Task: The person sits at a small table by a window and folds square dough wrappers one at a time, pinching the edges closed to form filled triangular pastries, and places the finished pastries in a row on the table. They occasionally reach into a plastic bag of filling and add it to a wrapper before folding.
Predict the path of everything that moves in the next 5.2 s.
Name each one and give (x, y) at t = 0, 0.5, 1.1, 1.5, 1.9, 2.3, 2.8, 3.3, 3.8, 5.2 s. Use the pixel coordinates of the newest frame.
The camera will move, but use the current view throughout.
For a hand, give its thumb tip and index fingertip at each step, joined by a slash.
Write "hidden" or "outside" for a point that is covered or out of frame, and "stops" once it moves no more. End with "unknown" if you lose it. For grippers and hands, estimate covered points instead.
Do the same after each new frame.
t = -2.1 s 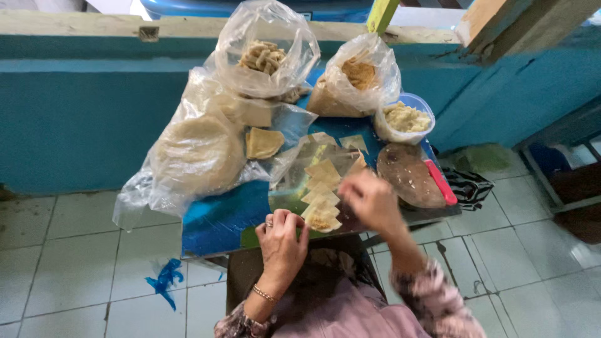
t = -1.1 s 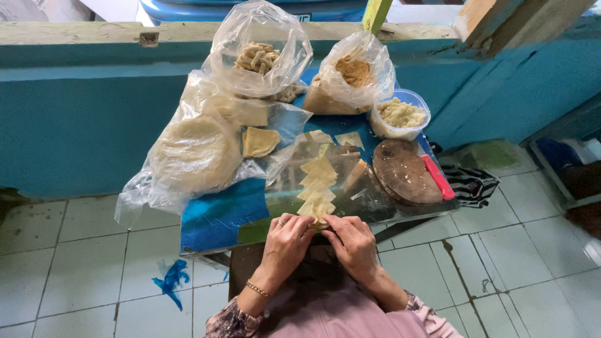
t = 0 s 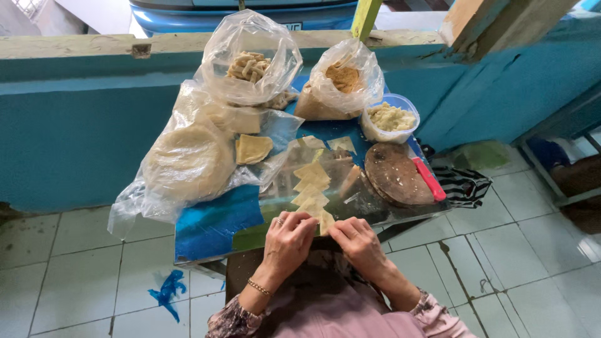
thin dough wrapper with filling: (324, 223) (351, 211) (350, 209) (350, 212) (354, 213) (354, 214) (353, 212) (357, 212) stops
left hand: (314, 228)/(314, 224) (349, 225)/(345, 223) (345, 219)/(343, 219) (345, 223)/(342, 222) (344, 221)/(343, 222) (345, 221)/(343, 222) (344, 219)/(343, 222) (344, 220)/(347, 220) (345, 215)/(341, 216) (349, 217)/(346, 217)
right hand: (340, 240)/(331, 229) (355, 222)/(356, 219) (355, 222)/(350, 216) (359, 220)/(359, 209) (360, 225)/(367, 216) (360, 227)/(367, 218) (355, 225)/(357, 218) (361, 223)/(360, 219) (356, 224)/(358, 220) (366, 223)/(367, 216)

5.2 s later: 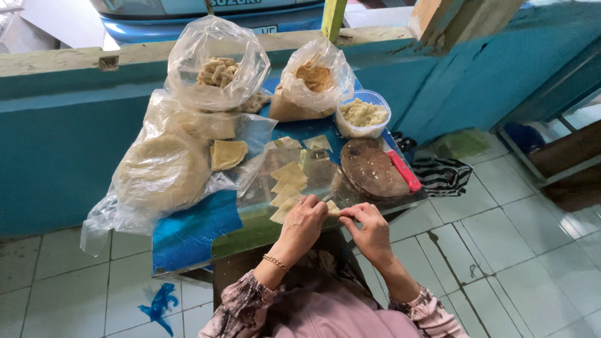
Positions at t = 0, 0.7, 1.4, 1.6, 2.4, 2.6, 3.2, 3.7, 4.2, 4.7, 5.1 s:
left hand: (325, 214)/(323, 214) (327, 217)/(325, 216) (318, 217)/(321, 207) (322, 222)/(321, 210) (270, 220)/(269, 212) (270, 226)/(267, 225) (269, 221)/(266, 219) (266, 226)/(269, 218) (269, 229)/(270, 217) (273, 226)/(272, 218) (274, 222)/(272, 213)
right hand: (341, 218)/(343, 212) (334, 217)/(335, 211) (330, 223)/(331, 209) (324, 226)/(329, 200) (306, 93)/(302, 77) (222, 40)/(211, 9) (360, 125)/(364, 122) (346, 161)/(327, 153) (297, 219)/(282, 206) (322, 81)/(322, 76) (312, 78)/(314, 75)

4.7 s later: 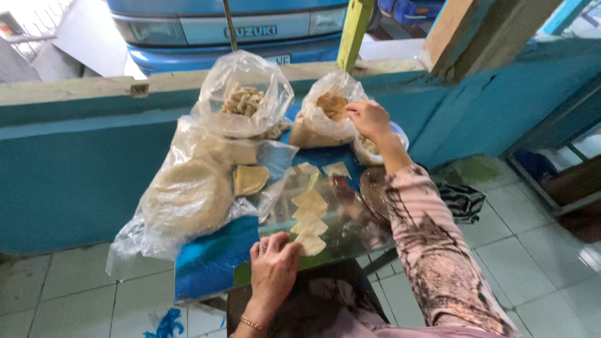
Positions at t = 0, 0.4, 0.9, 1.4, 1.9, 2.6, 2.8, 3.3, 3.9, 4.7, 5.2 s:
small white plastic spoon: hidden hidden hidden hidden (329, 109) (341, 107) (348, 110) (329, 197) (323, 233) hidden hidden
left hand: (298, 254)/(297, 246) (298, 250)/(297, 240) (299, 249)/(296, 241) (298, 247)/(295, 241) (301, 252)/(298, 249) (297, 251)/(294, 249) (301, 257)/(298, 254) (289, 246)/(288, 240) (315, 258)/(314, 245) (308, 260)/(306, 247) (297, 255)/(293, 254)
right hand: (345, 112)/(344, 108) (332, 108)/(333, 105) (337, 86)/(335, 86) (328, 115)/(330, 115) (331, 101)/(333, 103) (351, 104)/(349, 104) (359, 103)/(357, 104) (345, 191)/(340, 192) (337, 232)/(331, 226) (350, 110)/(347, 106) (326, 246)/(330, 240)

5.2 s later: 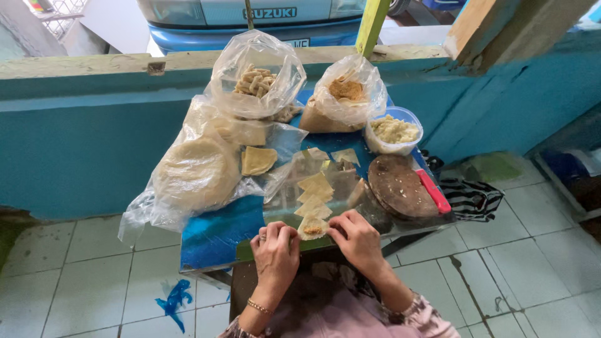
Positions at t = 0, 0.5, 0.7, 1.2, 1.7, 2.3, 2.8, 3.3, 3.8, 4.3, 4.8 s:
left hand: (298, 237)/(294, 235) (307, 234)/(304, 228) (311, 240)/(307, 228) (309, 240)/(308, 240) (306, 235)/(306, 232) (309, 232)/(304, 231) (307, 233)/(303, 227) (304, 220)/(300, 219) (299, 221)/(296, 220) (299, 217)/(296, 217) (296, 224)/(294, 220)
right hand: (327, 230)/(332, 224) (327, 231)/(326, 220) (323, 241)/(321, 222) (319, 240)/(321, 238) (319, 244)/(315, 239) (317, 238)/(319, 235) (319, 234)/(318, 229) (308, 226)/(306, 213) (307, 55)/(305, 47) (350, 90)/(349, 91) (345, 91)/(345, 93)

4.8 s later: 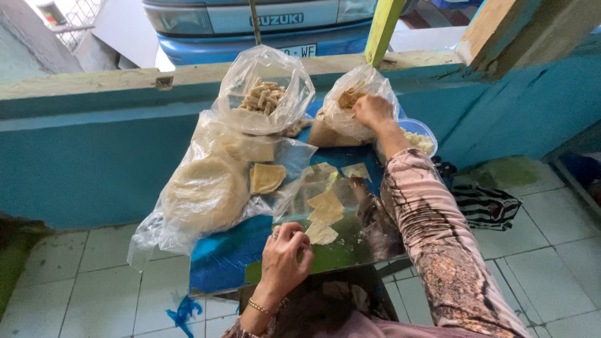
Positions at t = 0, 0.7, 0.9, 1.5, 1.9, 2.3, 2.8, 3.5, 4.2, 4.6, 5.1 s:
thin pale dough wrapper: (321, 234) (335, 234) (335, 235) (331, 241) (335, 238) (336, 237) (332, 238) (328, 238) (328, 236) (328, 232) (328, 240)
small white plastic spoon: hidden (369, 107) (371, 110) (338, 226) (340, 229) (339, 230) hidden hidden hidden hidden hidden
left hand: (307, 248)/(305, 244) (345, 265)/(343, 252) (342, 265)/(342, 252) (321, 258)/(320, 251) (328, 255)/(329, 236) (330, 258)/(332, 239) (331, 258)/(327, 240) (315, 247)/(311, 246) (320, 245)/(316, 241) (327, 250)/(328, 247) (326, 250)/(323, 250)
right hand: (355, 105)/(355, 107) (379, 102)/(382, 104) (382, 105)/(384, 108) (353, 217)/(351, 217) (350, 225)/(349, 221) (351, 225)/(349, 220) (381, 137)/(380, 136) (342, 241)/(346, 236) (340, 245)/(339, 225) (335, 250)/(331, 238) (333, 255)/(337, 249)

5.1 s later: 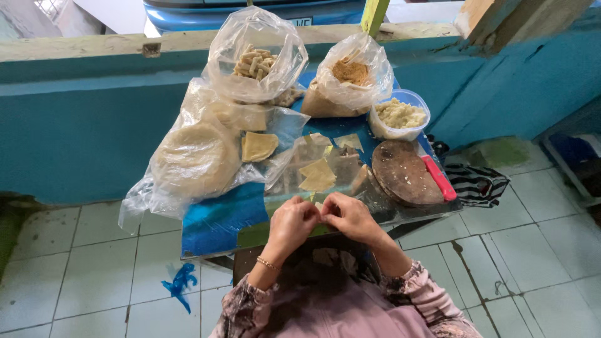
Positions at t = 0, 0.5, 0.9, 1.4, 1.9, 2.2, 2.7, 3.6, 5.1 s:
thin pale dough wrapper: (317, 182) (317, 182) (317, 182) (317, 182) (317, 182) (317, 182) (317, 182) (317, 182) (319, 196)
small white plastic spoon: hidden hidden hidden hidden hidden hidden (361, 81) hidden (347, 123)
left hand: (317, 215)/(314, 215) (316, 224)/(316, 223) (313, 212)/(308, 210) (315, 212)/(313, 210) (298, 191)/(300, 193) (308, 202)/(306, 194) (316, 211)/(313, 192) (315, 208)/(309, 190) (307, 208)/(308, 204)
right hand: (323, 220)/(327, 214) (321, 218)/(324, 215) (321, 220)/(323, 214) (323, 229)/(322, 208) (313, 182)/(312, 176) (266, 51)/(259, 23) (363, 76)/(366, 78) (346, 86)/(353, 77) (363, 121)/(362, 118)

